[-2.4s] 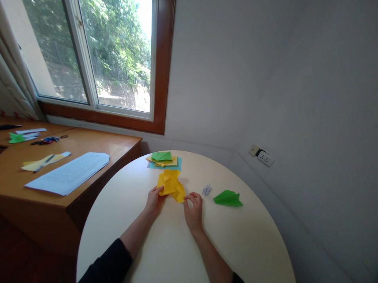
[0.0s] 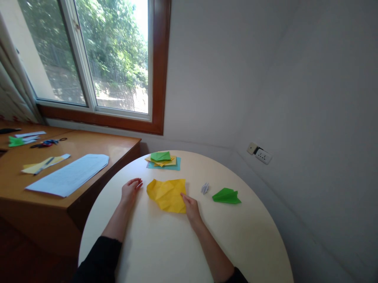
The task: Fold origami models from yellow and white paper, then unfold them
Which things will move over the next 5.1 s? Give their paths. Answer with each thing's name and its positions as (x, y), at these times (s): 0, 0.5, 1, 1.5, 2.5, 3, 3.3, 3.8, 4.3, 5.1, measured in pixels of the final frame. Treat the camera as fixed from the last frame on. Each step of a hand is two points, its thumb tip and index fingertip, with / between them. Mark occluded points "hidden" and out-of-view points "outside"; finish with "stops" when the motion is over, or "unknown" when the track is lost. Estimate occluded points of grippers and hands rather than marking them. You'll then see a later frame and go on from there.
yellow creased paper sheet: (168, 195) (167, 200) (164, 198) (156, 198) (157, 190) stops
left hand: (140, 182)/(139, 179) (165, 176)/(164, 166) (167, 195)/(164, 186) (168, 200)/(164, 188) (159, 195)/(155, 186) (148, 191)/(146, 184) (142, 191)/(141, 183) (140, 186)/(144, 178) (164, 211)/(164, 202) (150, 213)/(150, 204)
right hand: (181, 196)/(179, 193) (178, 205)/(174, 196) (178, 206)/(175, 195) (166, 198)/(166, 183) (165, 191)/(168, 184) unknown

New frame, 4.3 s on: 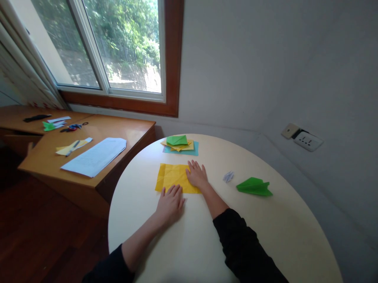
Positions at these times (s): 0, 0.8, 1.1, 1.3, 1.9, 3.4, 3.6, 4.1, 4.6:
left hand: (183, 198)/(182, 188) (169, 199)/(169, 190) (170, 199)/(169, 190) (170, 200)/(168, 190) (169, 199)/(168, 189) (169, 200)/(166, 187) (169, 200)/(166, 188) (168, 198)/(160, 185) (168, 197)/(159, 183)

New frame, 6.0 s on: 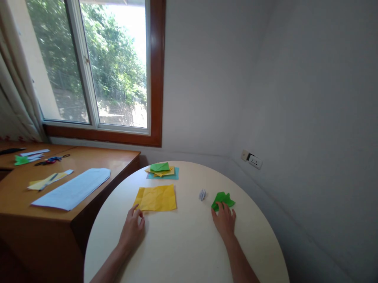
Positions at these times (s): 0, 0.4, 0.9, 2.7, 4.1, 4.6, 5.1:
green paper airplane sheet: (223, 200) (224, 200) (226, 201) hidden (178, 160) stops
left hand: (142, 216)/(142, 218) (142, 216)/(142, 218) (142, 214)/(142, 215) (184, 199)/(185, 202) (182, 166)/(176, 162) (176, 163)/(164, 154) (175, 168)/(174, 165)

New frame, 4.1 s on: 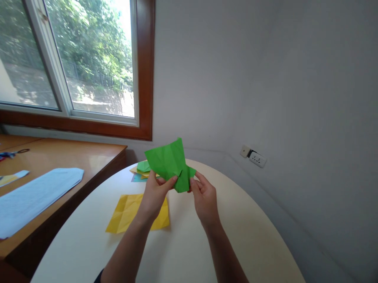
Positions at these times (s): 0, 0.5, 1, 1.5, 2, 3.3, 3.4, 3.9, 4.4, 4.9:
green paper airplane sheet: (172, 164) (171, 161) (174, 163) (176, 162) (182, 165) (188, 172) (189, 174) (190, 173) stops
left hand: (179, 175)/(169, 166) (170, 171)/(151, 155) (168, 178)/(166, 173) (170, 173)/(159, 183) (178, 183)/(174, 162) (181, 187)/(190, 183) (181, 186)/(189, 183) (171, 190)/(185, 187) (187, 191)/(185, 167) (184, 185)/(189, 183)
right hand: (190, 177)/(189, 169) (189, 179)/(194, 164) (195, 177)/(196, 166) (199, 175)/(201, 165) (205, 174)/(208, 165) (185, 180)/(187, 189) (183, 182)/(186, 192) (181, 183)/(179, 185) (179, 184)/(176, 181) (185, 180)/(183, 183)

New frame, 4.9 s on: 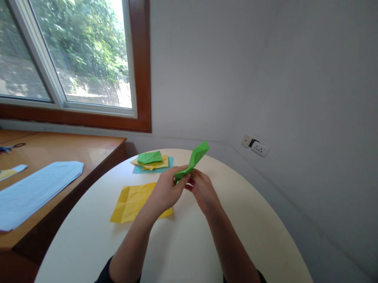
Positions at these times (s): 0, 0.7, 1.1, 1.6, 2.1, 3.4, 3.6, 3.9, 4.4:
green paper airplane sheet: (194, 160) (167, 152) (167, 153) (168, 150) (169, 151) (167, 150) (167, 149) (167, 149) (163, 153)
left hand: (188, 175)/(193, 173) (154, 156)/(155, 148) (153, 156)/(155, 148) (163, 157)/(171, 148) (163, 158)/(171, 149) (159, 157)/(159, 148) (159, 157)/(162, 149) (160, 157)/(161, 149) (152, 156)/(157, 148)
right hand: (188, 170)/(186, 173) (198, 169)/(203, 178) (196, 169)/(203, 173) (190, 172)/(194, 156) (205, 165)/(204, 156) (201, 165)/(198, 161) (191, 171)/(188, 166) (190, 172)/(189, 163) (193, 173)/(191, 172)

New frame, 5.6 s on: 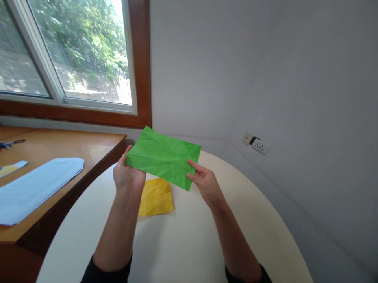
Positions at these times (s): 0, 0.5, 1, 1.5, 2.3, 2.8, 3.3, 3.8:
green paper airplane sheet: (164, 156) (149, 188) (147, 195) stops
left hand: (126, 153)/(130, 144) (105, 155)/(92, 147) (104, 152)/(97, 147) (101, 153)/(98, 149) (121, 152)/(125, 148) (148, 195)/(149, 185) (146, 198)/(148, 183) (142, 193)/(141, 183)
right hand: (186, 174)/(186, 159) (170, 193)/(167, 180) (166, 200)/(162, 190) (161, 200)/(153, 190) (153, 208)/(150, 197) (152, 208)/(150, 197) (128, 184)/(137, 173) (149, 192)/(154, 181)

